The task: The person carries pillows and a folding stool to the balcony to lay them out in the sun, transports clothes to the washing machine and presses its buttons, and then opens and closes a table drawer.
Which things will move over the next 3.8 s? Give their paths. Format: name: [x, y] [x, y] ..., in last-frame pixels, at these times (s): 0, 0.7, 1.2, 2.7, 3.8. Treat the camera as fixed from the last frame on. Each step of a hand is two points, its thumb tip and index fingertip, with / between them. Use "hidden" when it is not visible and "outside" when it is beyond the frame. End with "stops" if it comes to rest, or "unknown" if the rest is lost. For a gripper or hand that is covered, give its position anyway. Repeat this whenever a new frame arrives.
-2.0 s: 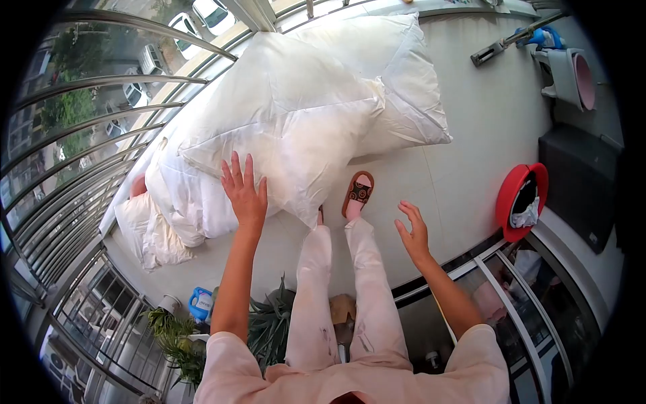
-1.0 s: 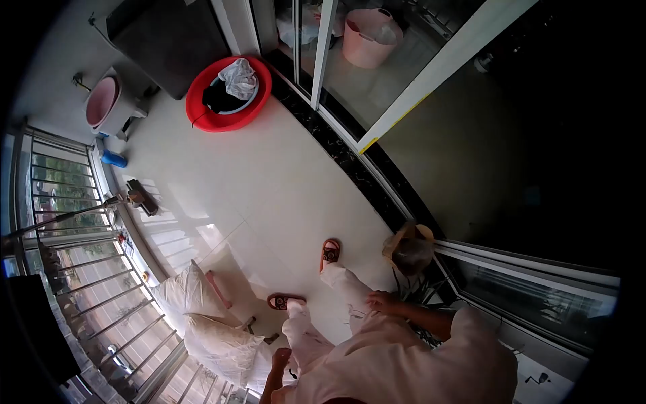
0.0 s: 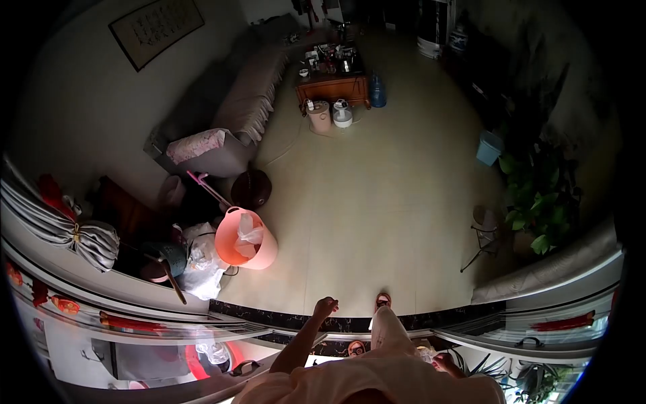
left hand: [336, 302]/[335, 307] [297, 273]/[301, 275] [273, 120]/[274, 123] [249, 76]/[249, 77] [277, 42]/[277, 43]
right hand: [432, 358]/[431, 362] [399, 158]/[400, 161] [375, 150]/[378, 153] [289, 54]/[289, 55] [301, 35]/[302, 35]

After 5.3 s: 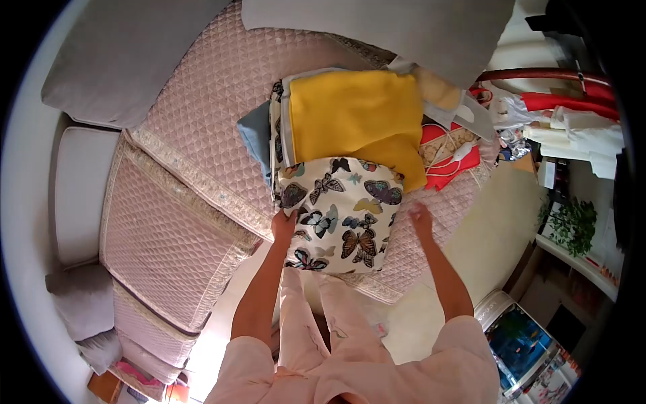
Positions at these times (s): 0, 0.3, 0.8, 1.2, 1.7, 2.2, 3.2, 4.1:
butterfly-print cushion cover: [338, 214] [307, 223] [339, 235] [311, 250] [303, 249] [290, 293] [263, 385] hidden
yellow cushion cover: [355, 119] [356, 127] [250, 202] [238, 269] [247, 289] [215, 267] [158, 355] outside
light grey cushion cover: [287, 116] [287, 116] [287, 116] [338, 135] [238, 216] [265, 256] [195, 358] hidden
butterfly-print cushion cover: [276, 126] [276, 126] [276, 126] [276, 126] [276, 126] [315, 142] [206, 230] outside
blue cushion cover: [255, 133] [255, 133] [255, 133] [255, 133] [255, 133] [372, 161] [277, 122] [186, 400]
left hand: [296, 214]/[290, 212] [253, 257]/[257, 262] [285, 271]/[272, 263] [204, 316]/[193, 310] [274, 290]/[260, 281] [250, 299]/[242, 291] [188, 387]/[182, 378] outside
right hand: [406, 214]/[412, 208] [416, 175]/[418, 175] [315, 291]/[301, 279] [395, 176]/[401, 164] [306, 293]/[299, 283] [346, 207]/[348, 201] [247, 352]/[252, 350] outside

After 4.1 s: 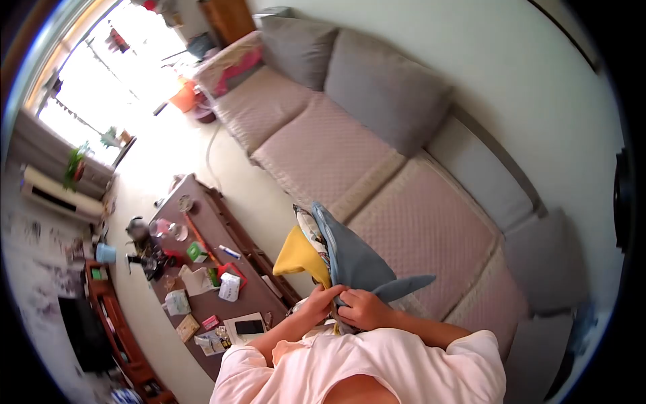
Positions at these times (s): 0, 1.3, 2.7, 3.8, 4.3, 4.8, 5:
butterfly-print cushion cover: hidden [146, 125] [112, 102] [100, 96] [106, 83] [121, 70] [126, 64]
yellow cushion cover: [300, 258] [118, 142] [100, 111] [92, 102] [103, 84] [119, 68] [124, 62]
blue cushion cover: [356, 261] [141, 113] [110, 97] [99, 95] [110, 84] [126, 66] [132, 60]
left hand: [345, 285]/[345, 284] [127, 133]/[127, 135] [103, 108]/[103, 110] [95, 99]/[95, 101] [106, 82]/[107, 83] [120, 68]/[122, 68] [126, 62]/[127, 62]
right hand: [343, 315]/[346, 311] [265, 128]/[266, 130] [157, 87]/[158, 87] [111, 91]/[112, 88] [109, 81]/[110, 79] [125, 67]/[126, 65] [135, 58]/[136, 57]

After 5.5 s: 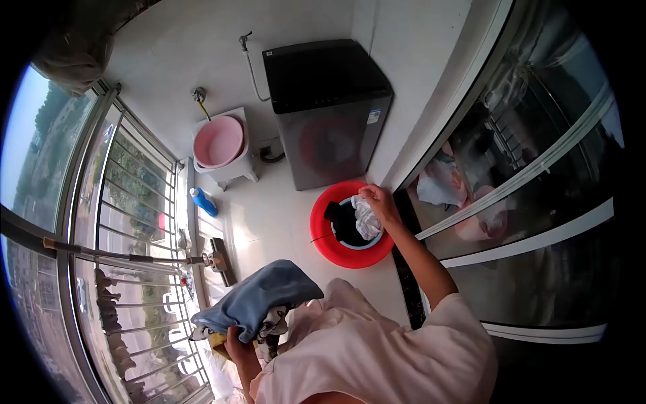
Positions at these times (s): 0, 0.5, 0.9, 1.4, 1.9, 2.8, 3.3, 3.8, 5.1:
butterfly-print cushion cover: [273, 323] [245, 211] [263, 162] [266, 146] [266, 135] [286, 134] [287, 137] [286, 140] [280, 139]
yellow cushion cover: [217, 343] [194, 233] [214, 181] [228, 161] [230, 150] [241, 156] [240, 160] stops
blue cushion cover: [257, 297] [241, 187] [266, 148] [273, 139] [271, 133] [283, 133] [284, 135] [281, 137] [275, 140]
left hand: [235, 328]/[236, 326] [215, 207]/[214, 206] [235, 155]/[234, 156] [249, 132]/[251, 134] [253, 121]/[254, 124] [265, 122]/[265, 125] [265, 125]/[265, 128] [263, 128]/[263, 131] [260, 129]/[261, 132]
right hand: [364, 192]/[362, 192] [363, 106]/[366, 96] [364, 100]/[363, 92] [362, 100]/[361, 90] [350, 106]/[351, 92] [352, 108]/[353, 91] [351, 109]/[352, 92] [351, 111]/[353, 93] [316, 107]/[316, 89]

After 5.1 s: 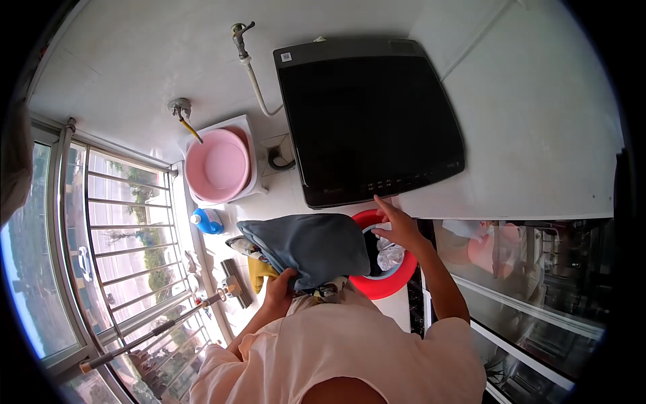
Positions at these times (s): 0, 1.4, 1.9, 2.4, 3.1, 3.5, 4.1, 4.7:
yellow cushion cover: [259, 273] [279, 117] [279, 117] [279, 117] hidden hidden hidden hidden
blue cushion cover: [308, 247] [375, 126] [388, 130] [388, 130] [388, 130] [388, 130] [388, 130] hidden
left hand: [294, 272]/[292, 263] [280, 241]/[276, 226] [337, 206]/[344, 176] [375, 246]/[380, 234] [373, 340]/[372, 340] [421, 365]/[420, 365] [473, 377]/[471, 378] [497, 344]/[496, 348]
right hand: [378, 233]/[380, 196] [361, 184]/[354, 163] [365, 307]/[375, 300] [313, 376]/[312, 376] outside outside outside [496, 383]/[495, 383]

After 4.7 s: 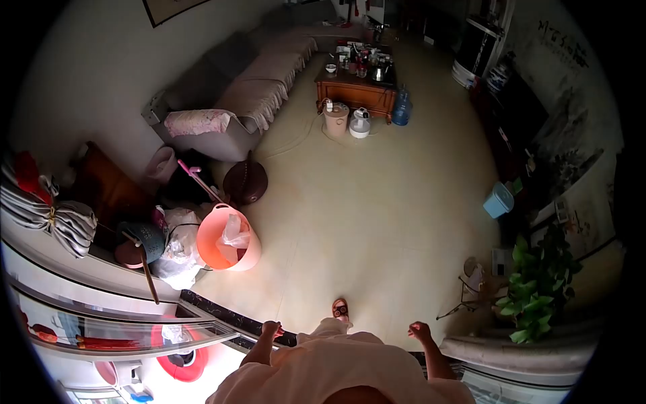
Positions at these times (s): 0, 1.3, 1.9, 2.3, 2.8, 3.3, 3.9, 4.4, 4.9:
left hand: [279, 322]/[282, 328] [254, 117]/[255, 119] [265, 84]/[266, 86] [265, 69]/[265, 69] [284, 47]/[284, 48] [317, 46]/[317, 47] [332, 51]/[330, 53] [324, 54]/[323, 55] [324, 54]/[322, 55]
right hand: [411, 327]/[410, 328] [336, 112]/[337, 114] [324, 71]/[325, 73] [317, 57]/[317, 58] [317, 48]/[318, 48] [323, 51]/[326, 52] [325, 55]/[331, 55] [326, 56]/[324, 57] [326, 56]/[325, 58]

